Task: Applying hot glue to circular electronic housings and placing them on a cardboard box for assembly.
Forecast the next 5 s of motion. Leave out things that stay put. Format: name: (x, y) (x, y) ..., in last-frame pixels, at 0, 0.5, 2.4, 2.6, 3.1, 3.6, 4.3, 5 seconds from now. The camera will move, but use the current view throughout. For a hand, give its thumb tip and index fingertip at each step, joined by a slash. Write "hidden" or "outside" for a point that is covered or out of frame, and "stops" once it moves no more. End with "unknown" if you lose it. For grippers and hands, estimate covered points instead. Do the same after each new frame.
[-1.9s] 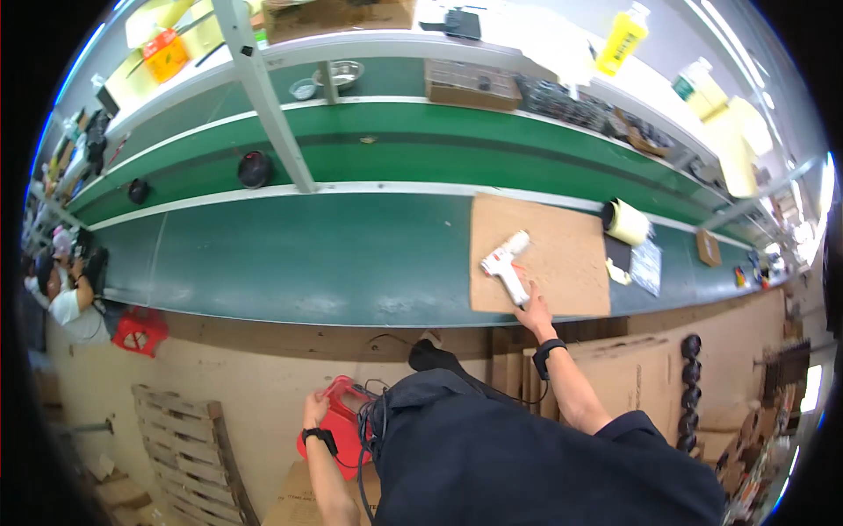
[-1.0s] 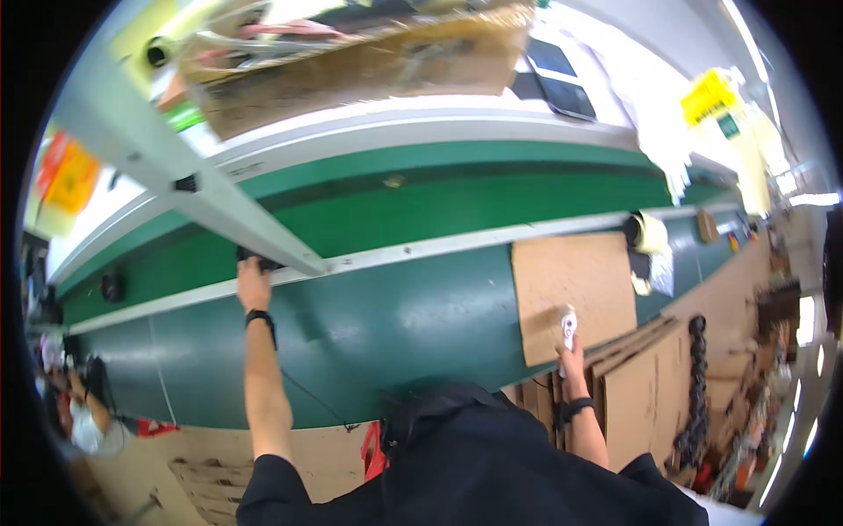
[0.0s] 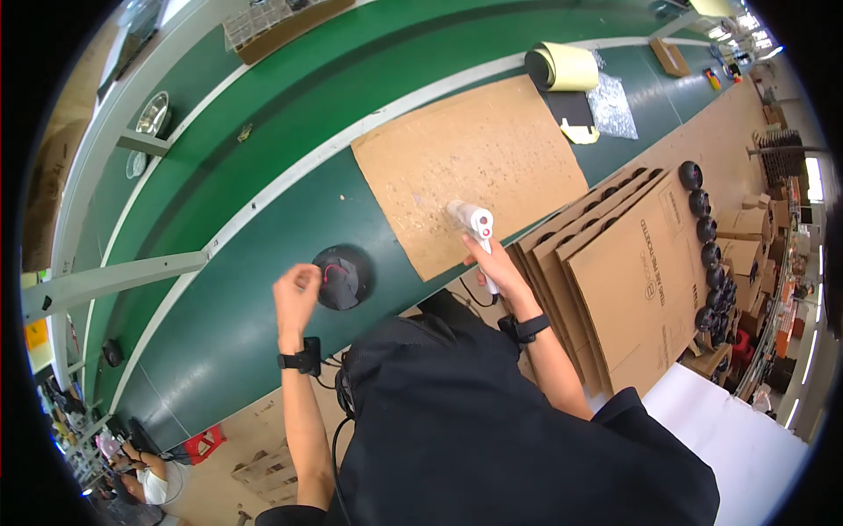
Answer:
white hot glue gun: (474, 225) (473, 234) (391, 329) stops
round black housing with red wires: (341, 277) (360, 280) (362, 293) (359, 293) (360, 293) (363, 293) (350, 282) (346, 283)
left hand: (319, 276)/(313, 266) (342, 292)/(323, 287) (348, 257)/(344, 261) (340, 262)/(337, 263) (338, 321)/(336, 316) (350, 311)/(339, 299) (344, 294)/(342, 294) (339, 290)/(339, 290)
right hand: (465, 236)/(467, 241) (467, 256)/(467, 253) (413, 339)/(417, 327) (413, 341)/(417, 327) (419, 339)/(421, 324) (415, 343)/(426, 328) (424, 343)/(432, 326) (418, 339)/(425, 322)

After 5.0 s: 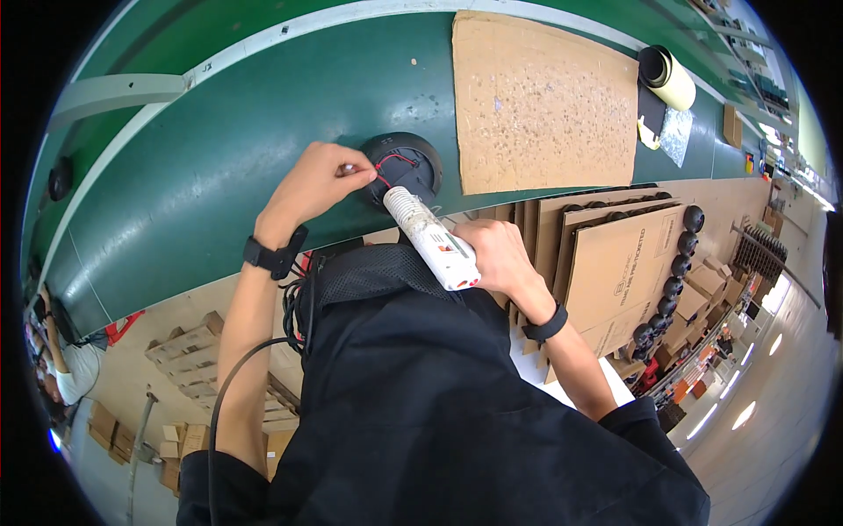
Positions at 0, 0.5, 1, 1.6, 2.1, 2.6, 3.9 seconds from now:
white hot glue gun: (433, 239) (434, 238) (451, 224) (575, 202) (526, 173) (543, 174) (476, 198)
round black housing with red wires: (402, 171) (397, 169) (397, 171) (423, 70) (431, 68) stops
round black housing with red wires: (59, 179) (59, 179) (59, 179) (59, 179) (59, 179) (59, 179) (329, 185)
left hand: (371, 174)/(366, 172) (349, 211)/(345, 208) (360, 215)/(356, 148) (416, 120)/(374, 63) (240, 217)/(239, 204) (107, 146)/(94, 146) (299, 172)/(288, 138)
right hand: (447, 263)/(459, 246) (451, 260)/(463, 246) (470, 250)/(471, 240) (559, 230)/(558, 207) (520, 198)/(516, 188) (528, 197)/(524, 188) (464, 224)/(475, 209)

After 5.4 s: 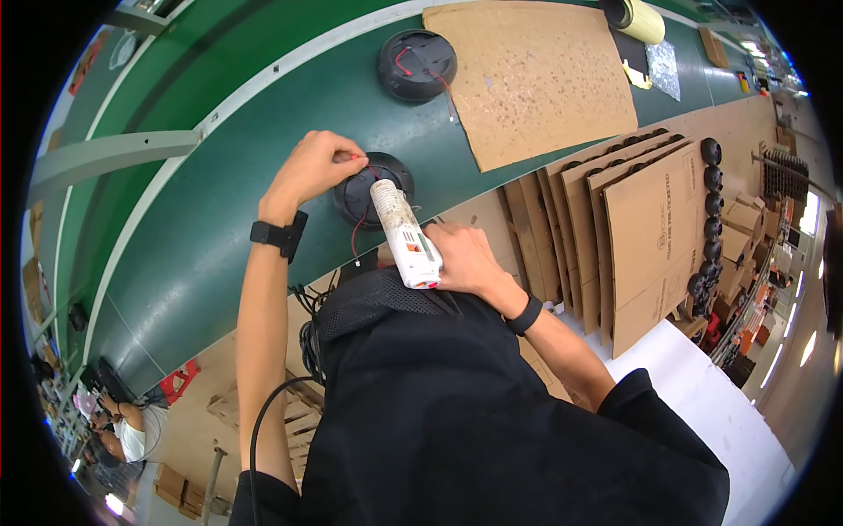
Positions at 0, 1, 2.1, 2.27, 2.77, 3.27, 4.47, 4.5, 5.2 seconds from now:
white hot glue gun: (406, 237) (423, 240) (414, 238) (416, 236) (427, 225) (500, 191) (536, 96) stops
round black housing with red wires: (416, 66) (416, 66) (416, 66) (416, 66) (416, 66) (416, 66) (400, 62) (393, 62) (540, 226)
round black housing with red wires: (374, 191) (381, 177) (384, 174) (384, 174) (385, 176) (384, 178) (286, 180) (288, 179) (305, 181)
left hand: (362, 163)/(357, 160) (338, 183)/(331, 175) (344, 171)/(334, 180) (335, 183)/(327, 194) (337, 218)/(331, 193) (379, 223)/(353, 154) (312, 218)/(255, 175) (313, 218)/(257, 174) (302, 207)/(265, 154)
right hand: (412, 269)/(433, 244) (434, 276)/(447, 253) (429, 268)/(446, 251) (430, 265)/(445, 249) (442, 257)/(445, 242) (497, 229)/(494, 214) (407, 102)/(412, 26) (404, 101)/(408, 25) (512, 256)/(571, 209)

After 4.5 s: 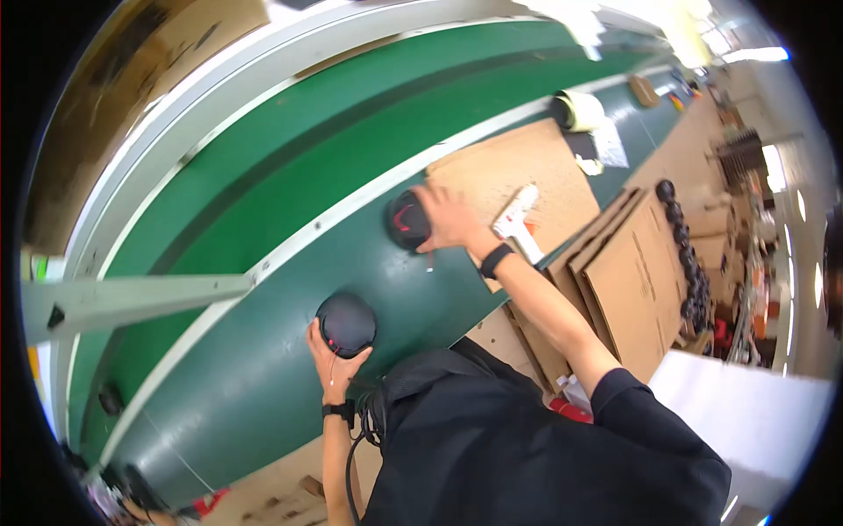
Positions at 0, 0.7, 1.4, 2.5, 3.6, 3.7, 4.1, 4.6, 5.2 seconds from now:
round black housing with red wires: (411, 220) (545, 321) (641, 312) (626, 315) (656, 272) (663, 262) (669, 259) stops
round black housing with red wires: (346, 323) (366, 325) (602, 321) (680, 275) stops
left hand: (367, 352)/(314, 319) (361, 345)/(327, 305) (583, 339)/(589, 292) (671, 279)/(682, 260) (653, 284)/(661, 259) (659, 275)/(665, 249) (665, 269)/(670, 244) (608, 315)/(618, 310) (445, 435)/(451, 437)
right hand: (423, 249)/(415, 186) (528, 348)/(561, 300) (632, 316)/(649, 314) (632, 347)/(639, 349) (632, 349)/(638, 351) (632, 348)/(638, 351) (631, 349)/(637, 351) (631, 348)/(638, 351) (582, 330)/(577, 325)

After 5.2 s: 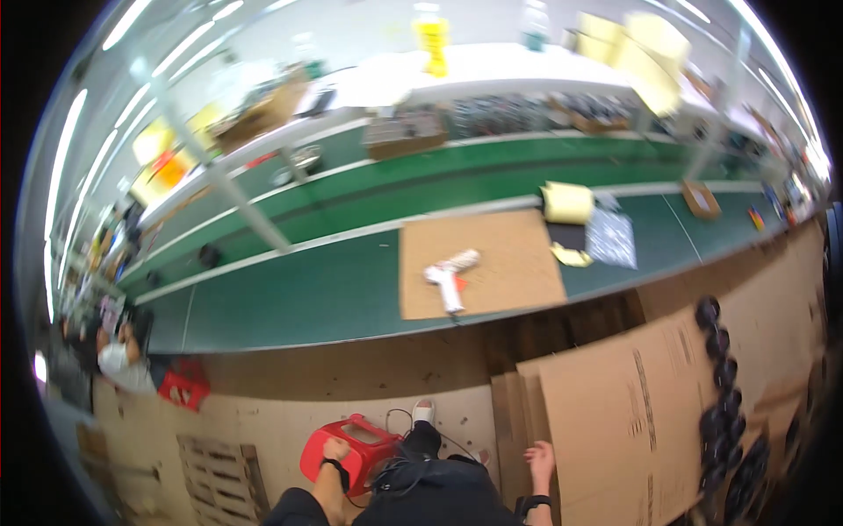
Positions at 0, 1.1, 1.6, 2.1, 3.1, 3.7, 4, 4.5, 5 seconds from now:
white hot glue gun: (449, 275) (462, 274) (433, 257) (407, 281) (413, 304) (424, 305) (419, 307) (388, 308) (354, 313)
round black housing with red wires: (208, 255) (208, 255) (208, 255) (208, 255) (272, 275) (346, 278) (344, 278) (344, 291) (351, 304)
left hand: (341, 440)/(345, 448) (348, 404)/(350, 408) (280, 387)/(284, 390) (240, 271)/(235, 262) (269, 308)/(266, 300) (332, 320)/(347, 310) (344, 307)/(355, 283) (348, 300)/(350, 301) (370, 295)/(368, 297)
right hand: (536, 449)/(535, 442) (474, 306)/(494, 281) (455, 281)/(458, 282) (436, 308)/(443, 306) (426, 330)/(430, 329) (427, 336)/(428, 334) (424, 337)/(425, 332) (399, 338)/(404, 334) (369, 348)/(378, 337)

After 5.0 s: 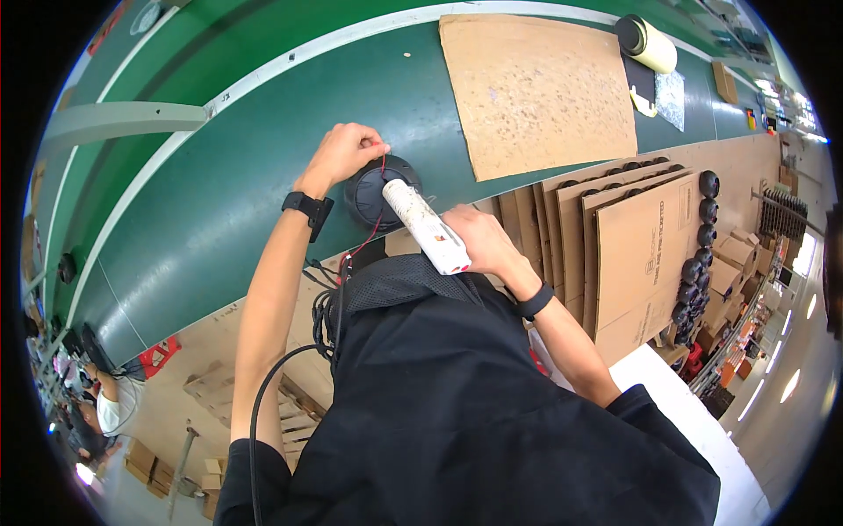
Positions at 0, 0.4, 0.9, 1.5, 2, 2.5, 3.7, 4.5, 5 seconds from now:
white hot glue gun: (428, 229) (426, 226) (423, 229) (426, 227) (436, 225) (449, 236) (441, 236) (500, 181) (532, 100)
round black housing with red wires: (383, 193) (383, 192) (383, 192) (385, 191) (388, 188) (388, 186) (390, 186) (393, 185) (401, 180)
left hand: (386, 151)/(378, 151) (386, 148)/(375, 150) (369, 164)/(367, 163) (360, 205)/(363, 198) (342, 197)/(341, 187) (371, 179)/(366, 178) (347, 231)/(348, 225) (363, 231)/(346, 184) (408, 222)/(363, 161)
right hand: (441, 254)/(447, 231) (437, 253)/(448, 231) (436, 249)/(450, 237) (437, 248)/(453, 239) (442, 255)/(456, 238) (464, 259)/(476, 240) (460, 256)/(476, 241) (502, 213)/(501, 201) (524, 127)/(541, 104)

